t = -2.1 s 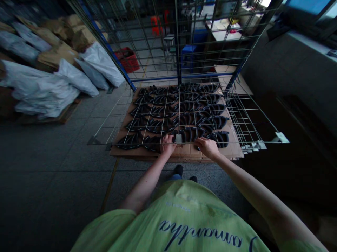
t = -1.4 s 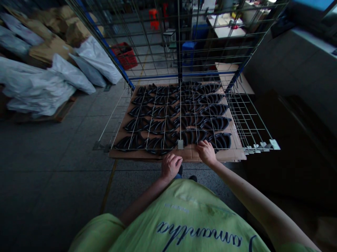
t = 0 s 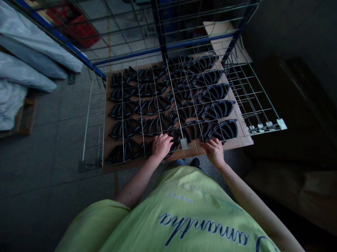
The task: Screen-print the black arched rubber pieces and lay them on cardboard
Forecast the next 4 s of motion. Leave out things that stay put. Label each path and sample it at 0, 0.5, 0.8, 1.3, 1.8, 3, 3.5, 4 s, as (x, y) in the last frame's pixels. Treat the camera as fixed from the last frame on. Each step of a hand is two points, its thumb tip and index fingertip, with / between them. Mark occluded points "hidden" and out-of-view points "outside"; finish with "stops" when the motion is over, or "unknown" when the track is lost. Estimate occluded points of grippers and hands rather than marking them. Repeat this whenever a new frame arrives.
wire mesh rack shelf: (175, 104) (176, 104) (176, 106) (190, 104) (191, 101) (213, 98) (203, 100) (194, 97)
large flattened cardboard sheet: hidden hidden hidden outside outside hidden hidden (311, 104)
left hand: (172, 143)/(173, 140) (171, 142)/(172, 140) (173, 141)/(173, 140) (199, 142)/(197, 142) (218, 150)/(217, 150) (247, 139)/(246, 140) (243, 143)/(242, 144) (239, 142)/(239, 142)
right hand: (202, 145)/(200, 145) (213, 145)/(208, 144) (254, 143)/(249, 141) (276, 138)/(273, 139) (281, 139)/(280, 137) unknown

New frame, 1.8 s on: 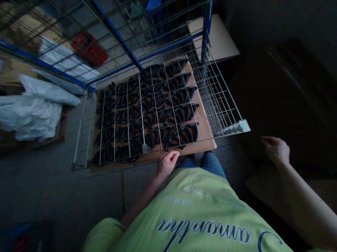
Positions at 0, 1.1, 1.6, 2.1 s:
wire mesh rack shelf: (146, 111) (161, 107) (155, 109) (146, 106)
large flattened cardboard sheet: (295, 109) hidden hidden (276, 101)
left hand: (177, 154)/(178, 155) (208, 143)/(208, 144) (204, 147)/(205, 148) (199, 146)/(201, 146)

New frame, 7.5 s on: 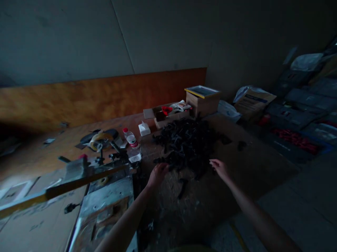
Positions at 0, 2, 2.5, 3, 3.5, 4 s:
heap of black rubber pieces: (189, 143) (185, 159) (184, 161) (180, 169) (183, 166) (183, 167)
left hand: (169, 167)/(169, 166) (169, 143)/(169, 143) (170, 156)/(170, 155) (160, 138)/(153, 136) (161, 148)/(159, 141) (160, 162)/(160, 159)
right hand: (211, 162)/(209, 161) (183, 135)/(182, 141) (191, 148)/(190, 151) unknown

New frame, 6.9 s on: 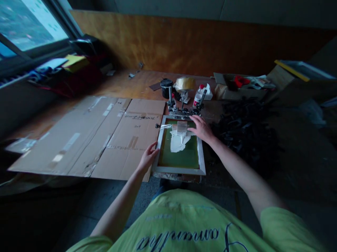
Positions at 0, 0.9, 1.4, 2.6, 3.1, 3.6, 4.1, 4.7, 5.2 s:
yellow-edged printing screen with green mesh: (180, 146) (181, 145) (180, 145) (189, 106) (184, 104) (184, 104) (183, 129) (180, 144) (181, 144)
small ink-covered squeegee: (181, 129) (177, 136) (179, 145) hidden hidden hidden (181, 113) (178, 143) (180, 145)
black arched rubber piece: hidden hidden hidden (179, 145) (150, 144) (142, 150) stops
black arched rubber piece: hidden hidden hidden hidden (209, 142) (189, 143) (180, 147) hidden hidden
left hand: (160, 149)/(157, 143) (161, 150)/(160, 145) (161, 150)/(160, 146) (148, 108)/(156, 110) (155, 146)/(156, 154) unknown
right hand: (190, 128)/(189, 118) (181, 139)/(183, 136) (185, 148)/(181, 149) (185, 145)/(189, 145) (206, 149)/(206, 147) (195, 144)/(193, 140) (190, 145)/(190, 145) (182, 145)/(180, 147) (180, 147)/(178, 146)

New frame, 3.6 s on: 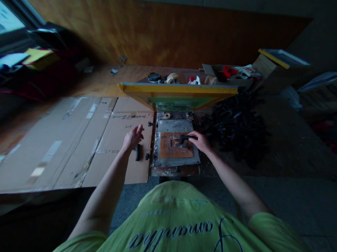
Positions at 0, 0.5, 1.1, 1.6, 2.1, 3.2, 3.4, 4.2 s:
yellow-edged printing screen with green mesh: (176, 97) (177, 125) (176, 140) (176, 140) (180, 112) (183, 96) (183, 96) (177, 140)
small ink-covered squeegee: hidden (174, 108) (174, 139) (176, 141) (174, 100) hidden hidden (175, 125)
black arched rubber piece: (185, 138) (176, 143) hidden hidden (175, 141) (131, 151) stops
black arched rubber piece: hidden hidden hidden hidden hidden (207, 135) (188, 136) hidden
right hand: (191, 138)/(188, 135) (186, 139)/(186, 140) (178, 141)/(176, 142) (176, 143)/(174, 142) (195, 119)/(196, 122) (206, 138)/(208, 137) (189, 138)/(189, 134) (180, 125)/(180, 116)

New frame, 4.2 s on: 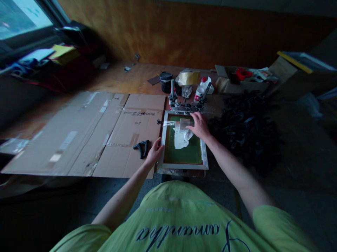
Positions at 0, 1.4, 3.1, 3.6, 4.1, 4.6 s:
yellow-edged printing screen with green mesh: (184, 140) (192, 97) (187, 136) (183, 140) (183, 140) (191, 110)
small ink-covered squeegee: (185, 125) hidden (186, 114) (184, 139) (186, 141) (188, 99)
black arched rubber piece: hidden (185, 141) (134, 150) stops
left hand: (165, 145)/(161, 140) (150, 99)/(158, 97) (156, 128)/(162, 129) (164, 143)/(163, 139) (165, 143)/(163, 138) (151, 105)/(160, 108)
right hand: (189, 126)/(190, 117) (189, 140)/(194, 140) (205, 127)/(203, 123) (186, 141)/(184, 141) (183, 143)/(182, 142) (200, 125)/(203, 127)

